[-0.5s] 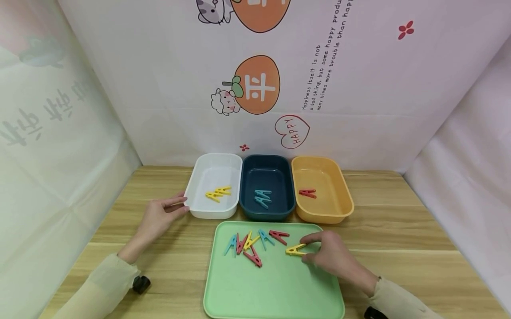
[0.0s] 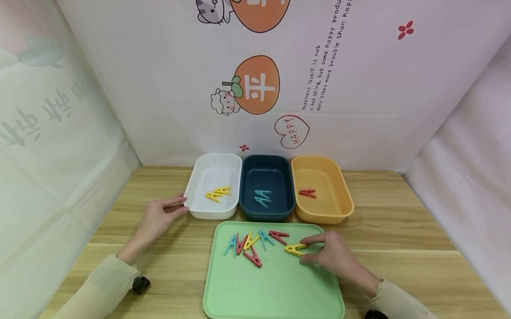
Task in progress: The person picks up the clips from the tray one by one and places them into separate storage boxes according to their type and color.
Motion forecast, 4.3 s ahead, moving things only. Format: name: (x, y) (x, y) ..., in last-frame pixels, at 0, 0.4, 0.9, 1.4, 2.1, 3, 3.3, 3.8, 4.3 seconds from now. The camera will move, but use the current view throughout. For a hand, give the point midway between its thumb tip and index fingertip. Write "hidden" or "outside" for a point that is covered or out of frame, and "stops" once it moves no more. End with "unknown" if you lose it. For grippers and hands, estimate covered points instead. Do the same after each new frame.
yellow clothespin: (295, 250) (295, 250) (296, 246) (295, 237) (283, 219) (259, 196) (247, 192) (228, 185) (216, 181)
right hand: (304, 252) (304, 251) (306, 247) (307, 238) (296, 220) (270, 198) (258, 193) (237, 185) (224, 180)

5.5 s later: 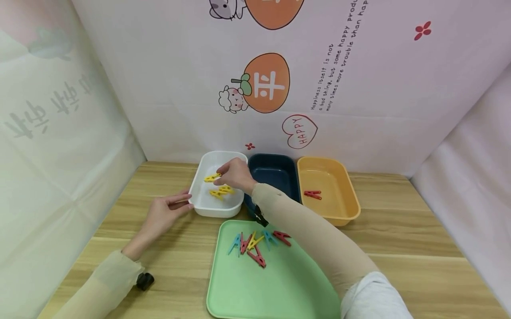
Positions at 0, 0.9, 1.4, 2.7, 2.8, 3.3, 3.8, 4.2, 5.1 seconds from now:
right hand: (220, 178) (232, 190) (255, 212) (289, 245) (290, 246) (292, 249) (296, 241) (291, 239) (298, 245)

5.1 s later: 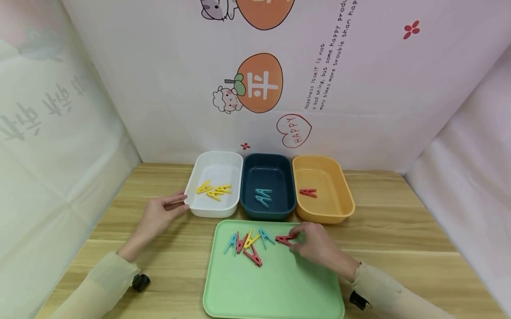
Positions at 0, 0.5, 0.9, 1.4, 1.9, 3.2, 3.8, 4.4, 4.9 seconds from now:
red clothespin: (285, 240) (288, 242) (289, 245) (290, 245) (291, 245) (290, 246) (290, 242) (297, 226) (308, 209)
right hand: (293, 243) (297, 246) (298, 249) (300, 250) (300, 248) (300, 247) (300, 243) (309, 226) (319, 210)

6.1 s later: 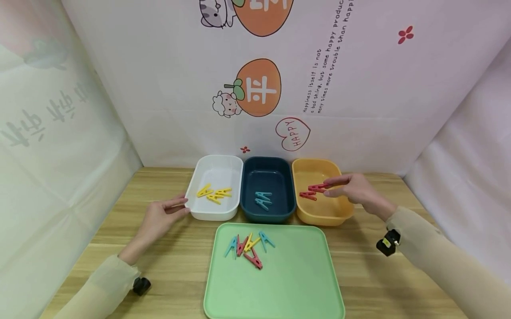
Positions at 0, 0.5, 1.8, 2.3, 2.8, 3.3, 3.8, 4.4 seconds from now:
red clothespin: (319, 188) (313, 192) (314, 202) stops
right hand: (328, 188) (322, 191) (325, 193) (323, 204) (318, 225) (311, 240) (298, 240) (283, 243)

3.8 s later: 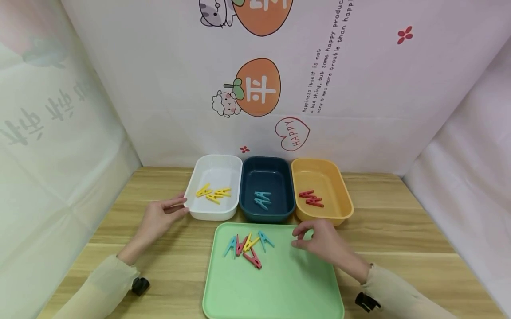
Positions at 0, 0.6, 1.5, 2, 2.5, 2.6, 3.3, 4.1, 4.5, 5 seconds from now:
light blue clothespin: (264, 239) (264, 239) (265, 239) (276, 245) (278, 248) stops
right hand: (297, 240) (283, 243) (268, 246) (283, 250) (288, 252) (289, 252) (293, 253) (293, 248) stops

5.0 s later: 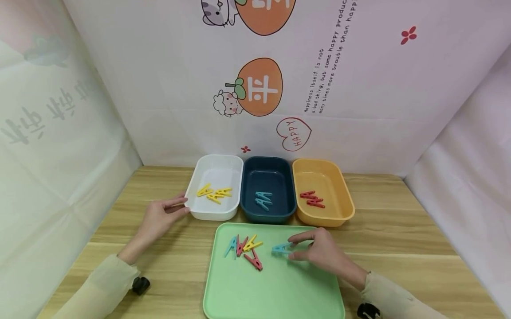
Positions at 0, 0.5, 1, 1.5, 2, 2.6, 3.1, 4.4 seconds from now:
light blue clothespin: (282, 250) (284, 238) (282, 220) (279, 203) (275, 191) (266, 183) (266, 184) (264, 190)
right hand: (293, 249) (296, 238) (294, 221) (292, 203) (286, 191) (277, 184) (276, 184) (279, 193)

